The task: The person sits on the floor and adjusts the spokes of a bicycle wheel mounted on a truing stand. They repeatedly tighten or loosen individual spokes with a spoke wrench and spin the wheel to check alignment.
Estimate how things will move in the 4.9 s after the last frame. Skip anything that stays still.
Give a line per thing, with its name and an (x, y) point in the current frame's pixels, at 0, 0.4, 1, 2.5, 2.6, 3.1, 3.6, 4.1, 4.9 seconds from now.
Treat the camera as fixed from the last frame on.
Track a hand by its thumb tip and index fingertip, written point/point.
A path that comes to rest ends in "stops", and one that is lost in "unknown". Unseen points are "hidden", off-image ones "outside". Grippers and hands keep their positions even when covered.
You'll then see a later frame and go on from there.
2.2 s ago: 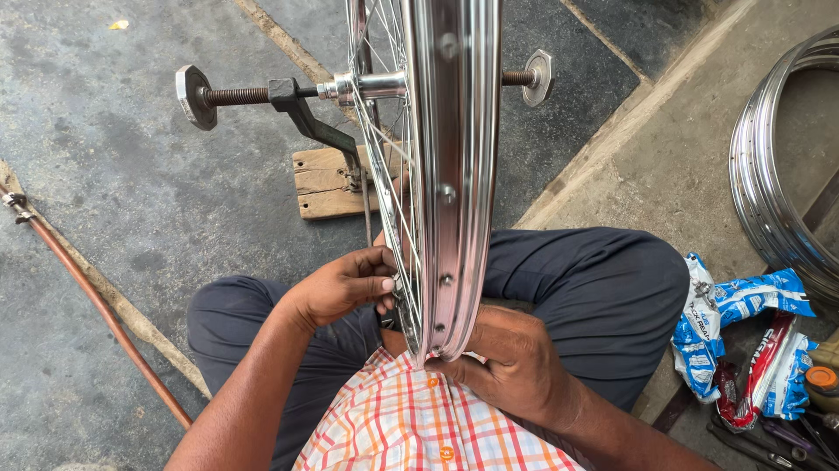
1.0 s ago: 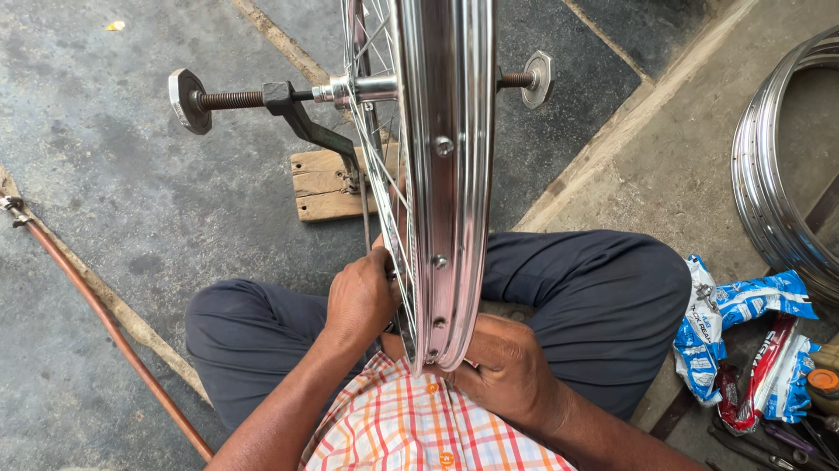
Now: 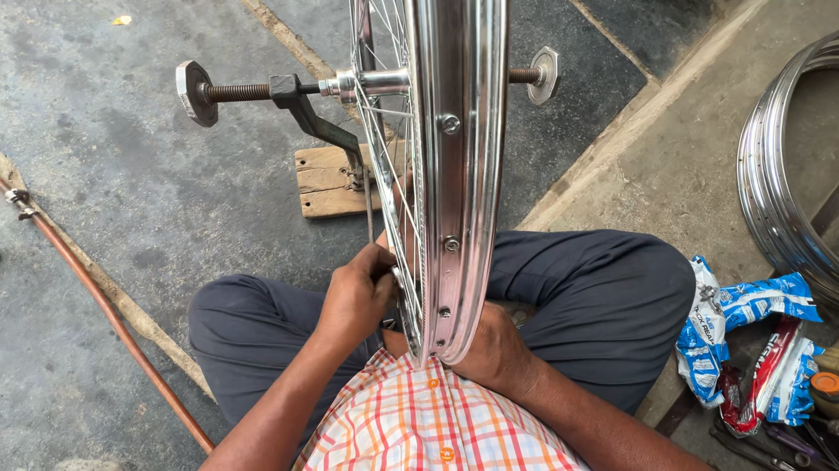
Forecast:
small round metal spoke wrench: (396, 273) (389, 267) hidden hidden hidden hidden (392, 254) (387, 248) (379, 237)
left hand: (387, 272)/(391, 261) (389, 274)/(395, 261) (401, 277)/(397, 260) (396, 266)/(395, 254) (397, 271)/(394, 257) (394, 269)/(403, 251) (392, 262)/(393, 248) (396, 270)/(395, 257) (373, 239)/(379, 227)

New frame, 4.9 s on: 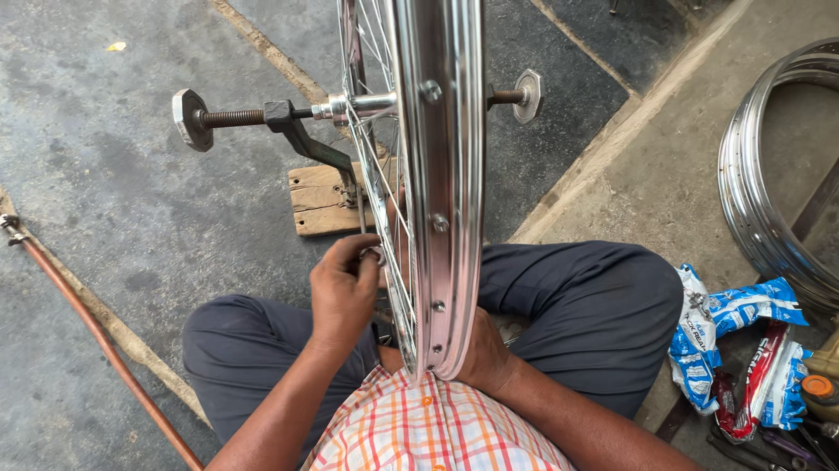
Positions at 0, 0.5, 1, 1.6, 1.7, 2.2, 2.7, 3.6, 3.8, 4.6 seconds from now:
chrome spoked bicycle wheel: (427, 167) (435, 170) (429, 174) (428, 173) (428, 174) (432, 176) (430, 176) (430, 178) (428, 175) (446, 178)
small round metal spoke wrench: (374, 254) (328, 293) (336, 302) (334, 302) (333, 300) (346, 288) (387, 284) (389, 283) (387, 282) (403, 322)
left hand: (368, 256)/(374, 244) (324, 289)/(331, 276) (331, 299)/(338, 286) (330, 298)/(335, 284) (331, 299)/(334, 284) (343, 288)/(343, 272) (383, 287)/(382, 271) (388, 288)/(393, 279) (391, 290)/(396, 282) (402, 321)/(417, 322)
right hand: (424, 344)/(433, 337) (457, 414)/(478, 356) (415, 385)/(431, 368) (434, 371)/(443, 351) (434, 370)/(441, 352) (432, 375)/(433, 358) (432, 383)/(436, 359) (432, 386)/(436, 362) (431, 382)/(434, 358) (433, 389)/(440, 367)

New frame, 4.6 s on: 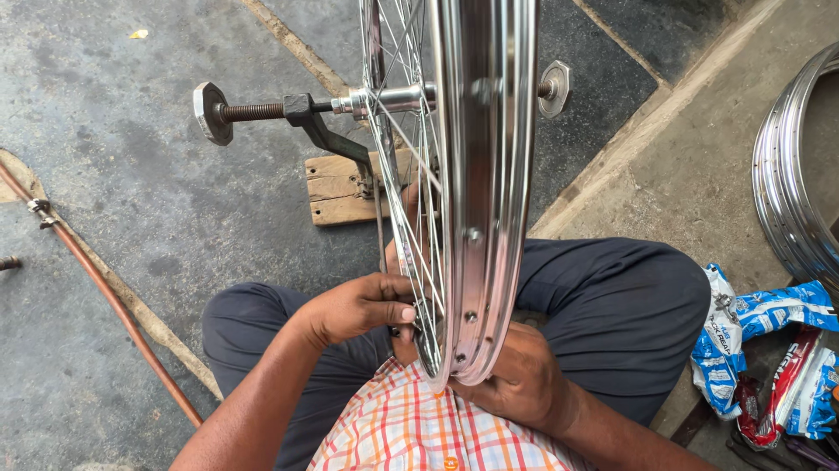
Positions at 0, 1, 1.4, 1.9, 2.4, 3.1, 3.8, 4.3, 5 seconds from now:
chrome spoked bicycle wheel: (464, 170) (451, 168) (441, 167) (443, 167) (453, 168) (455, 168) (454, 164) (438, 156) (428, 158)
small round metal spoke wrench: (417, 314) (421, 337) (400, 298) (390, 262) (398, 277) (405, 279) (413, 296) (408, 289) hidden
left hand: (416, 313)/(430, 314) (418, 336)/(449, 300) (414, 312)/(412, 281) (389, 272)/(388, 255) (402, 286)/(398, 274) (409, 292)/(401, 266) (413, 296)/(432, 284) (389, 332)/(389, 315) (414, 359)/(410, 338)
right hand: (446, 382)/(453, 361) (444, 394)/(447, 369) (443, 365)/(445, 347) (444, 369)/(445, 348) (446, 356)/(449, 345) (448, 358)/(447, 345) (449, 377)/(456, 360) (398, 301)/(402, 276) (433, 302)/(425, 275)

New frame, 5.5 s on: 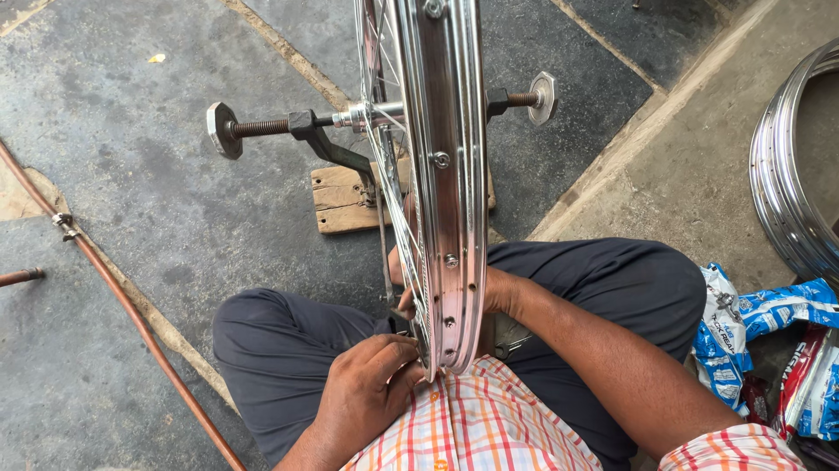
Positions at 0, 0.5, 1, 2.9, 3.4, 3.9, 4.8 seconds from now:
chrome spoked bicycle wheel: (437, 170) (441, 169) (459, 174) hidden hidden (446, 75) (469, 186)
right hand: (429, 326)/(406, 306) (446, 257)/(441, 262) (439, 283)/(430, 281) unknown

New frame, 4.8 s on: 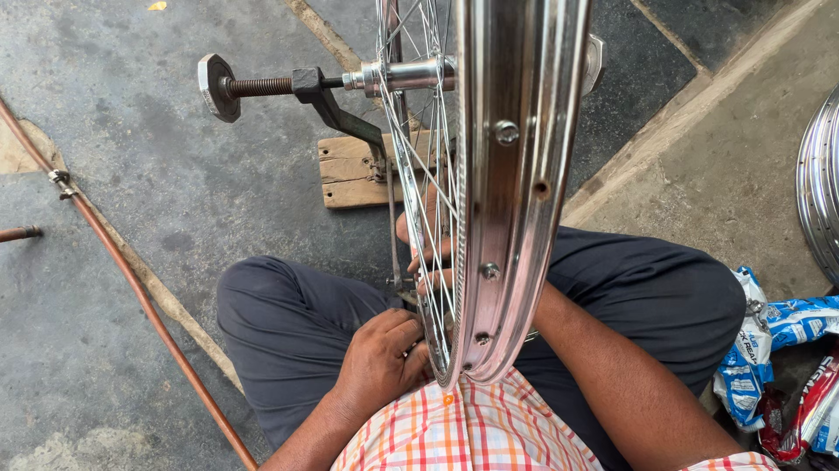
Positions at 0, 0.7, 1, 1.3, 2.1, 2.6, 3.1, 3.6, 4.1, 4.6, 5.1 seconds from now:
chrome spoked bicycle wheel: (488, 167) (484, 160) (478, 159) (481, 152) (483, 151) (490, 153) (496, 155) (494, 155) (484, 155) (479, 156) (484, 152)
small round metal spoke wrench: (423, 273) (421, 272) (422, 272) (423, 268) (421, 283) (450, 230) (431, 253) (429, 249) (422, 257) (427, 266) (423, 265)
left hand: (432, 346)/(420, 338) (422, 330)/(419, 303) (423, 330)/(421, 304) (426, 331)/(424, 306) (428, 335)/(423, 311) (432, 352)/(424, 325) (434, 349)/(427, 327) (431, 344)/(427, 324) (434, 346)/(428, 326) (437, 358)/(428, 335) (431, 345)/(429, 327)
right hand: (429, 261)/(411, 258) (412, 308)/(398, 292) (415, 291)/(405, 270) (407, 285)/(401, 259) (422, 289)/(418, 280) (437, 257)/(439, 242) (426, 260)/(428, 245) (428, 257)/(428, 244) (434, 227)/(430, 219) (434, 205)/(429, 197) (421, 246)/(411, 240)

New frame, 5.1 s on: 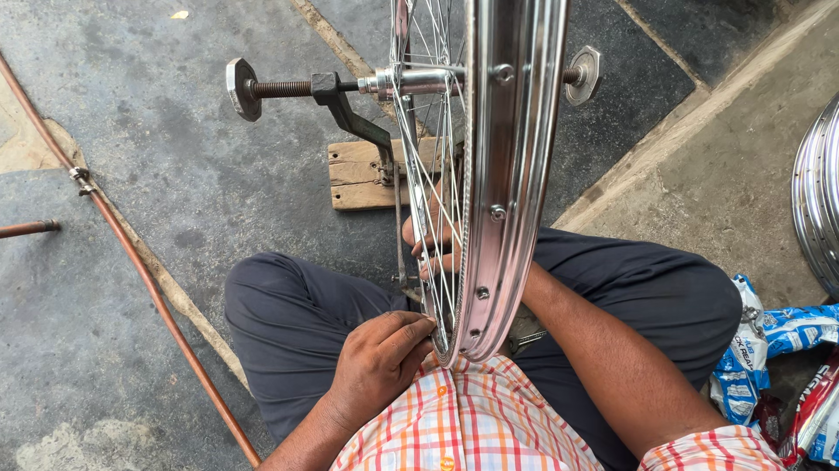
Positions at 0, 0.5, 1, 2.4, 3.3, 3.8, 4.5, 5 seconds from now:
chrome spoked bicycle wheel: (488, 157) (486, 159) (473, 158) (488, 165) (491, 169) (486, 171) (491, 171) (500, 174)
left hand: (432, 343)/(431, 325) (433, 344)/(430, 326) (434, 350)/(428, 323) (431, 347)/(423, 316) (431, 348)/(426, 322) (429, 346)/(427, 322) (441, 359)/(427, 328) (431, 346)/(429, 326)
right hand: (425, 247)/(415, 242) (415, 268)/(406, 258) (414, 267)/(403, 259) (462, 230)/(448, 230) (465, 232)/(451, 233) (464, 235)/(450, 235) (462, 252)/(448, 252) (457, 257)/(442, 256)

